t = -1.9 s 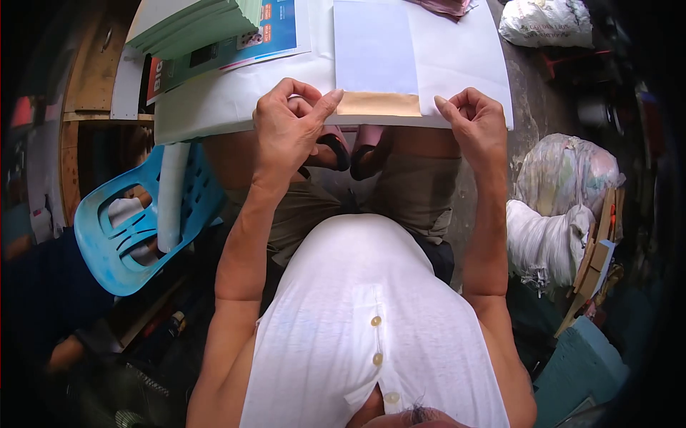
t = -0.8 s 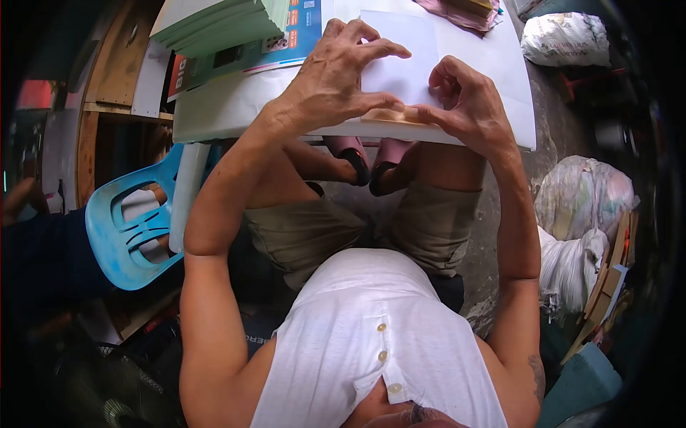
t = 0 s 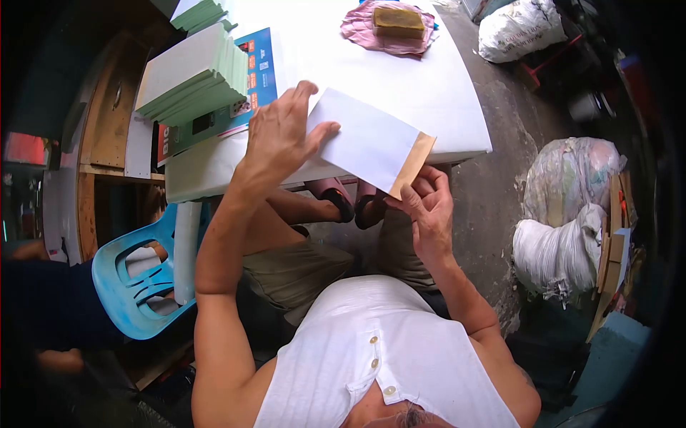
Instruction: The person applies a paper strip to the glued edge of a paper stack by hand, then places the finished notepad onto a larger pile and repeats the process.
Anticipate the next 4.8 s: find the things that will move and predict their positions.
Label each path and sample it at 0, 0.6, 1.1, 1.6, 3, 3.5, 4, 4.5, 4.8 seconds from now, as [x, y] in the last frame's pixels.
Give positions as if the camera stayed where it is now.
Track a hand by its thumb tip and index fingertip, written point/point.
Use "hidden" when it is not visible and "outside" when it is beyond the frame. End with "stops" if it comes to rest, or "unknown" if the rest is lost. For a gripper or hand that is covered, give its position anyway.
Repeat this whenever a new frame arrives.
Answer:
notepad with white cover and grey back: [368, 141] [372, 149] [368, 69] [354, 111] stops
brown paper strip: [413, 166] [436, 146] [369, 66] [367, 159] [363, 155] [363, 158] [362, 150] stops
left hand: [334, 128]/[312, 97] [422, 124]/[438, 86] [338, 74]/[345, 45] [345, 157]/[350, 137] [330, 161]/[336, 118] [333, 159]/[344, 133] [331, 146]/[325, 144] stops
right hand: [402, 185]/[414, 167] [421, 171]/[454, 139] [407, 71]/[404, 50] [395, 152]/[392, 128] [401, 152]/[399, 93] [396, 160]/[393, 143] [396, 136]/[398, 135] stops

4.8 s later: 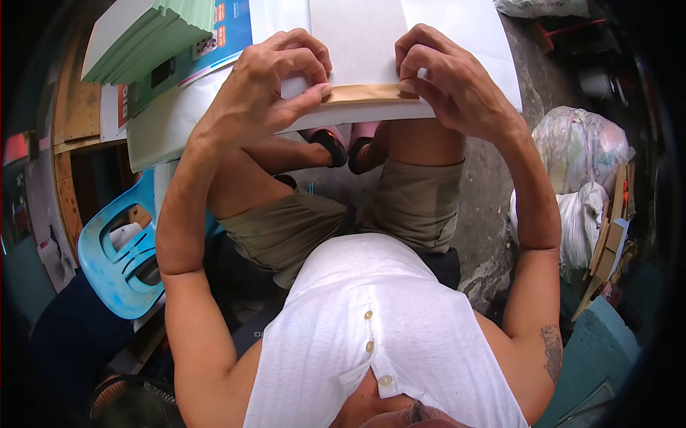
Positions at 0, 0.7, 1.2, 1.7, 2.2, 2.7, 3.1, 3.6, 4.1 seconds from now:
left hand: [323, 89]/[316, 83] [324, 75]/[333, 61] [354, 86]/[349, 80] [355, 88]/[348, 79] [346, 78]/[349, 66] [377, 92]/[357, 57] [356, 73]/[350, 51] [349, 86]/[345, 50] [369, 99]/[350, 55]
right hand: [409, 82]/[419, 75] [416, 70]/[410, 61] [380, 87]/[389, 81] [384, 83]/[389, 78] [382, 77]/[386, 63] [396, 85]/[404, 47] [386, 82]/[402, 43] [375, 86]/[404, 28] [395, 83]/[410, 31]

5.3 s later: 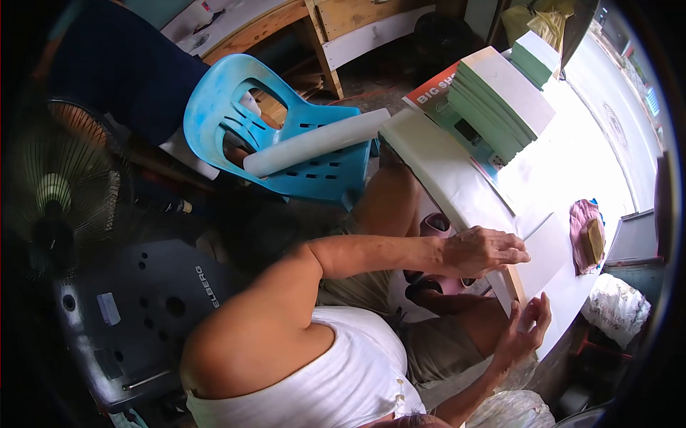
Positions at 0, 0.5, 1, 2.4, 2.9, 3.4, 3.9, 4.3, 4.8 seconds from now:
notepad with white cover and grey back: [539, 260] [522, 257] [537, 289] [502, 91] stops
brown paper strip: [514, 284] [499, 286] hidden hidden hidden hidden hidden hidden hidden
notepad with white cover and green pages: [538, 51] [538, 51] [538, 51] [547, 55] [544, 55] [622, 199] [540, 280] [542, 290] [536, 283]
left hand: [503, 270]/[526, 256] [488, 276]/[512, 267] [551, 282]/[583, 279] [553, 82]/[533, 36] [542, 64]/[530, 42] [601, 183]/[616, 150] [512, 287]/[555, 278] [526, 298]/[549, 287] [535, 292]/[548, 276]
right hand: [524, 306]/[545, 294] [501, 312]/[516, 302] [542, 293]/[563, 281] [554, 227]/[557, 237] [553, 223]/[558, 232] [602, 244]/[601, 248] [601, 253]/[602, 255] [575, 302]/[579, 302] [513, 313]/[526, 312]

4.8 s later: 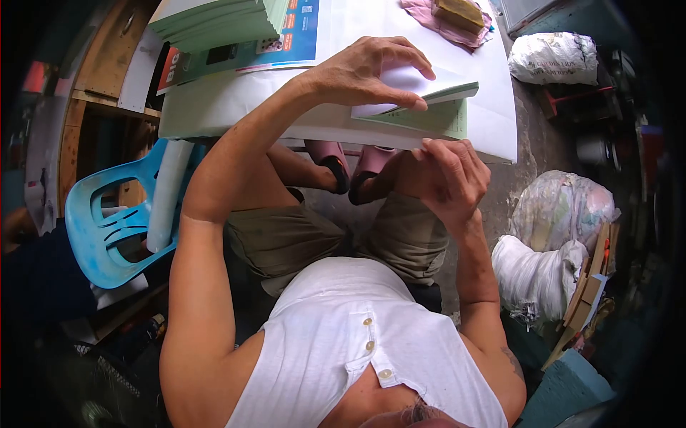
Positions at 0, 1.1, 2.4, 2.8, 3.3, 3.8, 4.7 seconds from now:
notepad with white cover and green pages: [413, 102] [415, 97] [406, 87] [411, 99] [373, 80] [374, 87] [374, 87]
brown paper strip: hidden hidden [389, 83] [393, 221] [405, 169] [384, 178] [461, 25]
left hand: [422, 112]/[427, 81] [407, 78]/[390, 79] [359, 76]/[355, 73] [382, 86]/[378, 55] [343, 141]/[336, 107] [367, 132]/[401, 150] [450, 4]/[441, 1]
right hand: [422, 151]/[430, 140] [402, 168]/[401, 156] [399, 115]/[395, 102] [406, 180]/[402, 153] [420, 128]/[417, 101] [424, 179]/[419, 157] [493, 41]/[491, 39]

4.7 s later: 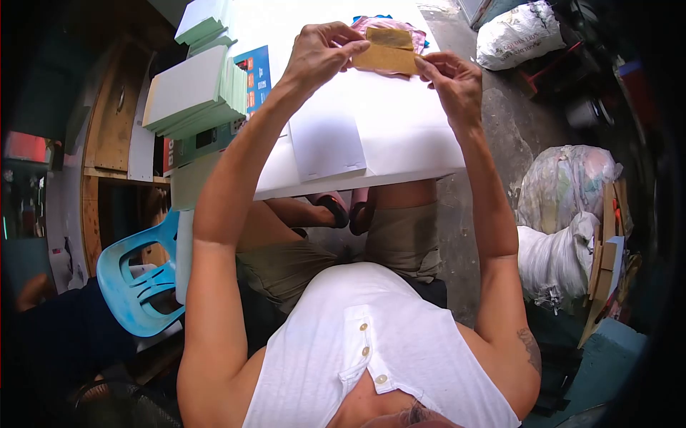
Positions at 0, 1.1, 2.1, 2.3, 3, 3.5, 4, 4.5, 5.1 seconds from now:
brown paper strip: [385, 60] [403, 42] [429, 22] [396, 19] [377, 24] [398, 41] [407, 46] [451, 80] [348, 210]
left hand: [368, 46]/[363, 44] [413, 76]/[409, 31] [437, 42]/[425, 27] [414, 12]/[408, 11] [385, 11]/[379, 13] [414, 75]/[417, 25] [410, 77]/[413, 26] [378, 24]/[364, 8] [276, 178]/[309, 178]
right hand: [418, 62]/[418, 60] [416, 44]/[430, 35] [448, 50]/[460, 38] [415, 58]/[412, 54] [400, 43]/[401, 44] [408, 46]/[413, 54] [425, 56]/[427, 62] [471, 102]/[474, 104] [384, 201]/[392, 200]

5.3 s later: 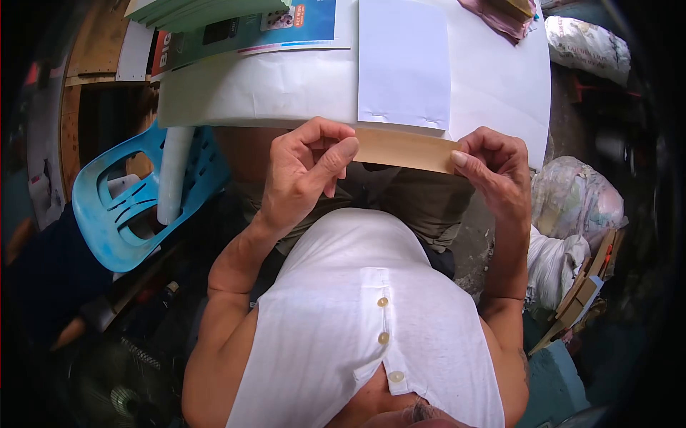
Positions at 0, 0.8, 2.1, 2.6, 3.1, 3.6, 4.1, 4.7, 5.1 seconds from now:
notepad with white cover and green pages: [404, 62] [404, 62] [404, 62] [404, 62] [404, 62] [404, 62] [405, 66] [409, 66] [427, 105]
brown paper strip: [405, 151] [399, 147] [403, 147] [403, 145] [402, 139] [404, 131] [404, 126] [405, 126] [454, 156]
left hand: [349, 141]/[357, 139] [354, 129]/[351, 142] [355, 129]/[352, 144] [357, 127]/[354, 143] [359, 125]/[351, 141] [386, 123]/[377, 62] [383, 123]/[390, 52] [375, 68]/outside [389, 68]/[381, 25]
right hand: [452, 155]/[457, 162] [444, 133]/[448, 147] [444, 130]/[449, 145] [446, 129]/[450, 146] [444, 129]/[455, 146] [430, 119]/[458, 101] [425, 129]/[451, 71] [474, 138]/[498, 106] [441, 186]/[458, 165]

